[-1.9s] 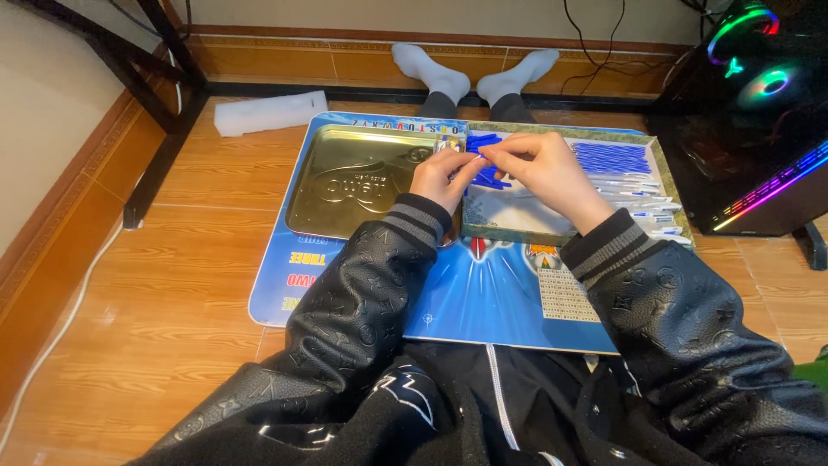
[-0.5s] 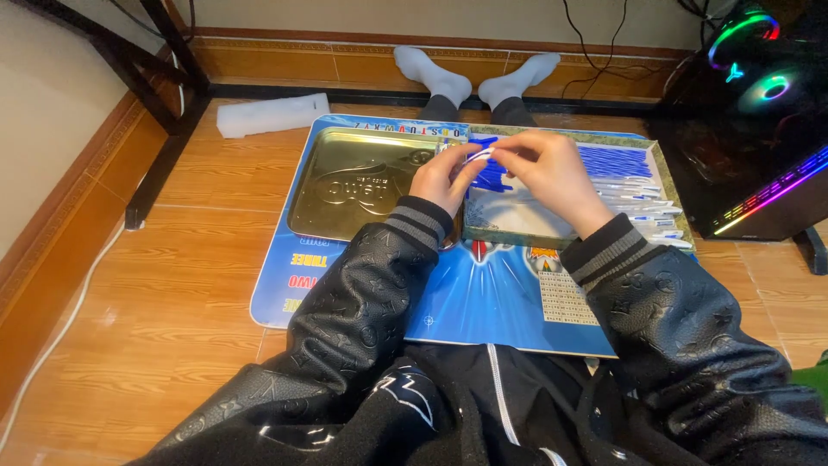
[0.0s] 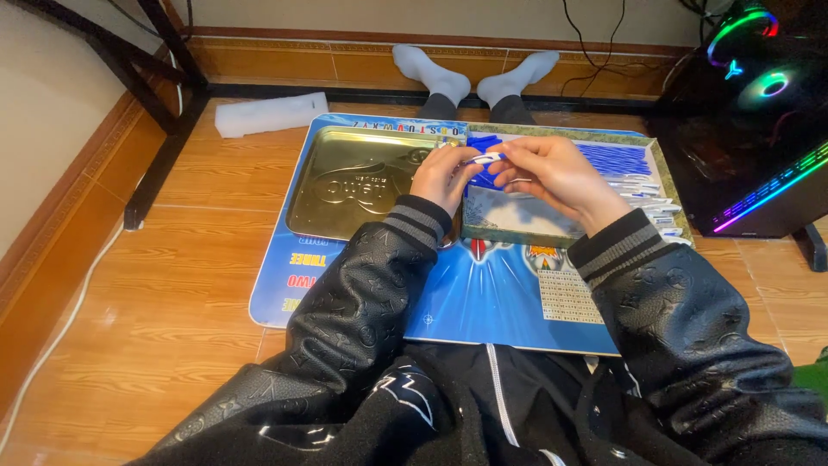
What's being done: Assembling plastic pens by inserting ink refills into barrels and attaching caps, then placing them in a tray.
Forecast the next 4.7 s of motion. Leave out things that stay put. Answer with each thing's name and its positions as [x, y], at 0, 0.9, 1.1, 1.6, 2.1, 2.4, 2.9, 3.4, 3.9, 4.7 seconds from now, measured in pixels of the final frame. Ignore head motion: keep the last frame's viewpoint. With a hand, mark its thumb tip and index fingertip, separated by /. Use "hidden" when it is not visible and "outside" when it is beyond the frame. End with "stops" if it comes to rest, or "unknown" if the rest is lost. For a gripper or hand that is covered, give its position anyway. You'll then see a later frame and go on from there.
clear pen with white and blue top: [476, 159] [433, 131] [391, 138] [387, 148] [388, 151] [386, 150] [389, 152] [391, 153] [395, 154] [405, 154]
left hand: [480, 163]/[479, 153] [442, 133]/[436, 126] [395, 143]/[392, 129] [385, 170]/[385, 162] [389, 174]/[387, 165] [391, 174]/[390, 166] [387, 176]/[385, 167] [392, 175]/[389, 174] [408, 171]/[400, 170] [407, 172]/[401, 163]
right hand: [509, 144]/[495, 151] [510, 140]/[492, 140] [509, 141]/[491, 140] [510, 149]/[493, 148] [566, 158]/[555, 151] [567, 162]/[557, 157] [567, 181]/[562, 173] [571, 205]/[573, 195] [575, 198]/[576, 196] [583, 176]/[586, 177]

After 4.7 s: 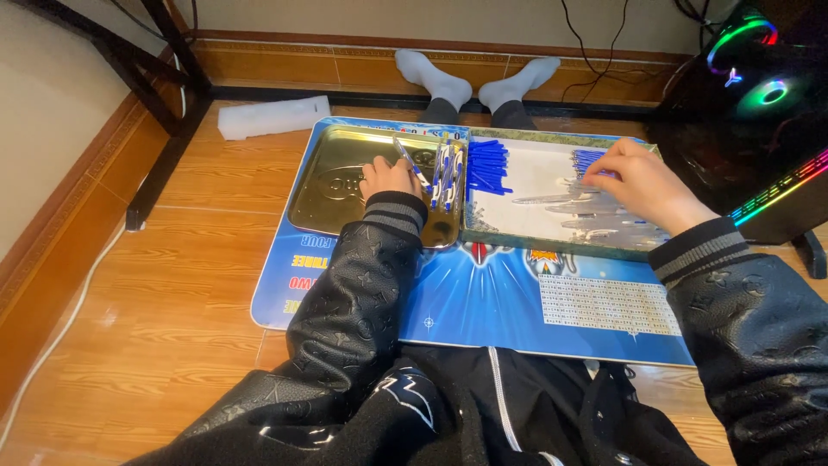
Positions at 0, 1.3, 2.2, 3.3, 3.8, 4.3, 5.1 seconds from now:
clear pen with white and blue top: [600, 175] [465, 149] [467, 150] [485, 184] [485, 189] [485, 185] [480, 175]
left hand: [411, 176]/[405, 167] [464, 158]/[464, 151] [466, 160]/[465, 153] [488, 199]/[482, 186] [482, 198]/[480, 188] [481, 193]/[482, 186] [481, 178]/[480, 175]
right hand: [587, 180]/[590, 182] [487, 222]/[487, 210] [483, 220]/[485, 217] [497, 207]/[492, 196] [506, 199]/[495, 183] [502, 198]/[490, 185] [508, 163]/[502, 158]

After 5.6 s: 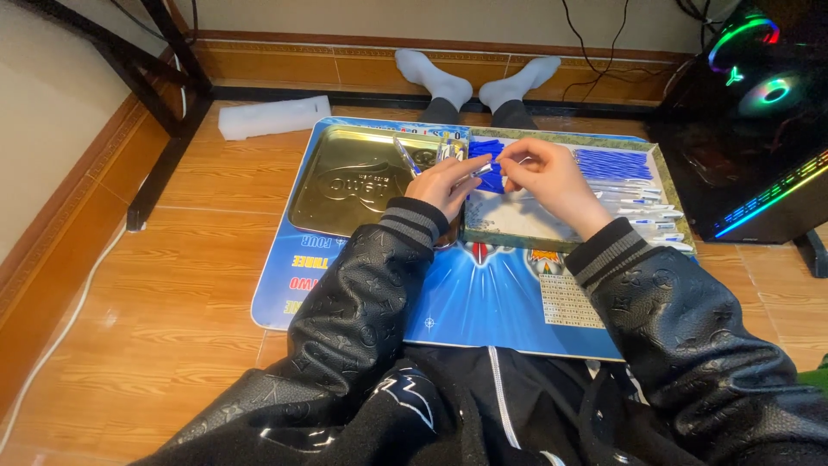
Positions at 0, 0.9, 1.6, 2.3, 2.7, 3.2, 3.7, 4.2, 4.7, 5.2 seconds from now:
clear pen with white and blue top: [474, 173] [471, 171] [462, 163] [461, 167] [453, 168] [455, 170] [457, 173] [460, 177] [467, 177] [454, 166]
thin ink refill: hidden hidden hidden hidden [543, 134] [516, 157] [506, 166] [498, 166] hidden hidden
left hand: [474, 176]/[489, 155] [473, 176]/[488, 154] [470, 170]/[474, 145] [468, 172]/[470, 154] [470, 164]/[467, 164] [471, 163]/[471, 160] [476, 167]/[478, 161] [474, 174]/[474, 169] [482, 174]/[480, 168] [472, 161]/[469, 158]
right hand: [505, 166]/[501, 157] [499, 169]/[495, 165] [606, 160]/[615, 152] [619, 155]/[620, 161] [565, 141]/[554, 143] [538, 156]/[528, 162] [532, 161]/[523, 167] [527, 158]/[519, 163] [497, 171]/[488, 146] [495, 184]/[494, 165]

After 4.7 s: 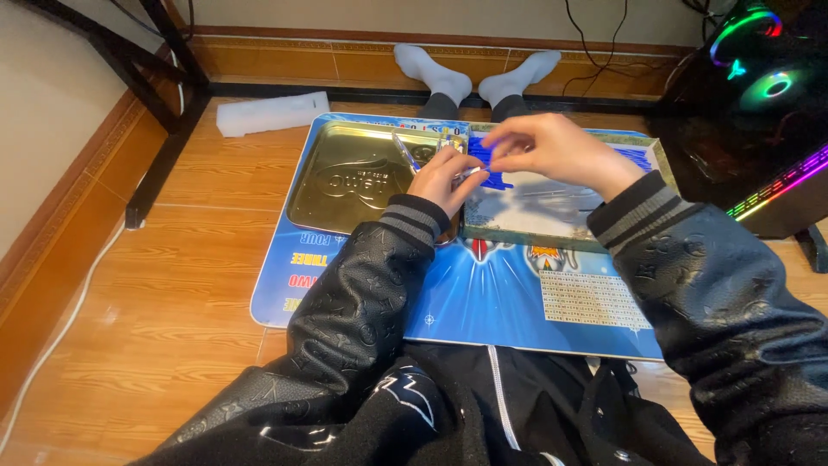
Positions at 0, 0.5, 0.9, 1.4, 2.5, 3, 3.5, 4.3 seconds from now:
clear pen with white and blue top: [466, 175] [454, 163] [454, 164] [453, 159] [452, 163] [456, 170] [468, 173] [470, 146]
blue plastic pen cap: hidden hidden [492, 170] [486, 141] [485, 142] [483, 155] [480, 167] [492, 130]
left hand: [482, 172]/[479, 165] [472, 158]/[468, 155] [471, 160]/[468, 156] [470, 157]/[470, 147] [471, 156]/[473, 147] [471, 163]/[473, 158] [477, 163]/[480, 166] [466, 157]/[467, 149]
right hand: [496, 168]/[487, 143] [495, 182]/[493, 163] [493, 183]/[499, 177] [503, 163]/[482, 136] [498, 137]/[490, 129] [498, 156]/[487, 150] [494, 170]/[482, 166] [517, 145]/[506, 134]

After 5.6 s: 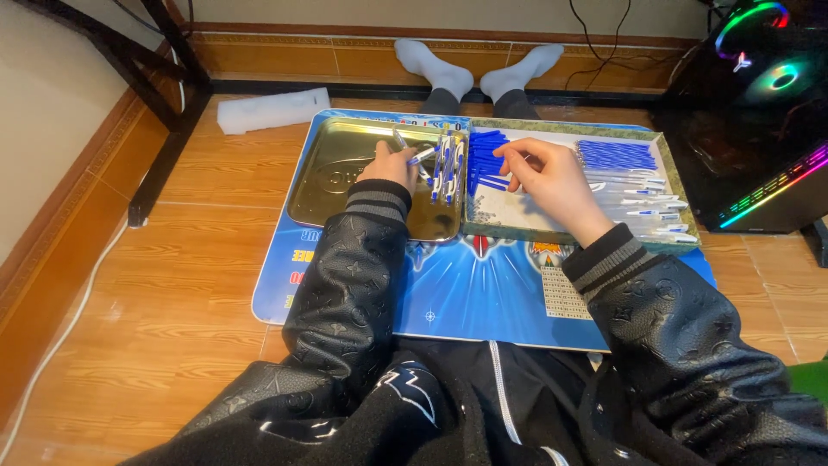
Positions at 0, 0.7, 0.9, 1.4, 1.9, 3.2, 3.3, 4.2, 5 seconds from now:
clear pen with white and blue top: [405, 146] [416, 160] [419, 163] [426, 172] hidden hidden hidden hidden hidden
clear pen with white and blue top: [419, 157] [395, 150] [401, 153] [400, 146] [432, 166] [410, 147] [411, 152] [431, 154] [429, 148]
left hand: [410, 166]/[411, 154] [388, 171]/[381, 167] [394, 172]/[389, 168] [403, 165]/[404, 160] [443, 184]/[436, 183] [405, 164]/[404, 156] [403, 164]/[403, 156] [428, 163]/[432, 151] [428, 166]/[432, 154]
right hand: [511, 156]/[498, 154] [515, 160]/[502, 160] [514, 161]/[501, 161] [514, 161]/[501, 159] [514, 161]/[500, 162] [508, 164]/[495, 163] [508, 164]/[495, 164] [524, 181]/[523, 180] [617, 184]/[617, 179]

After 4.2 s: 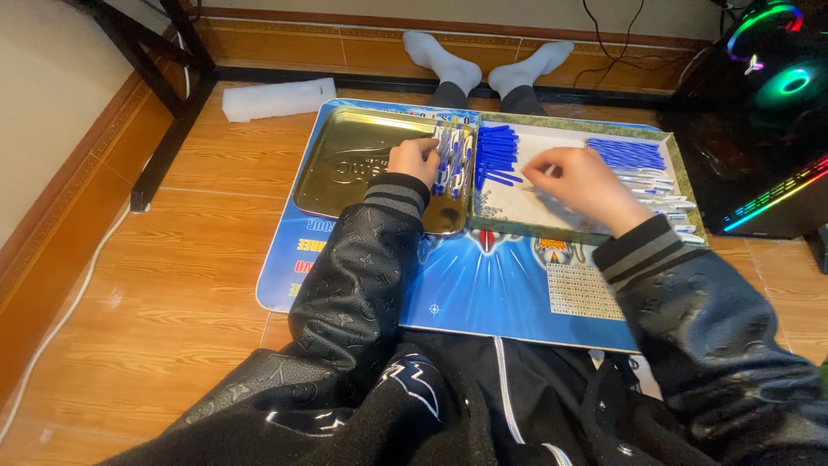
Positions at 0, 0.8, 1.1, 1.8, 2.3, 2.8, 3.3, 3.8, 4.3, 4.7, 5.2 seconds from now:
clear pen barrel with white clip: hidden hidden hidden [557, 160] [464, 203] [450, 202] [450, 165] [496, 125] [479, 166] [481, 166] [489, 170]
left hand: [433, 154]/[437, 143] [433, 157]/[437, 146] [434, 154]/[438, 143] [531, 180]/[540, 172] [448, 219]/[447, 212] [441, 216]/[433, 214] [440, 193]/[436, 184] [488, 154]/[494, 144] [494, 153]/[502, 137] [496, 155]/[500, 147] [506, 172]/[498, 139]
right hand: [532, 175]/[530, 174] [623, 182]/[624, 176] [629, 180]/[633, 178] [550, 171]/[549, 160] [566, 238]/[570, 229] [580, 240]/[581, 234] [547, 212]/[546, 208] [514, 227]/[514, 218] [508, 221]/[510, 213] [509, 219]/[506, 213] [510, 210]/[519, 204]

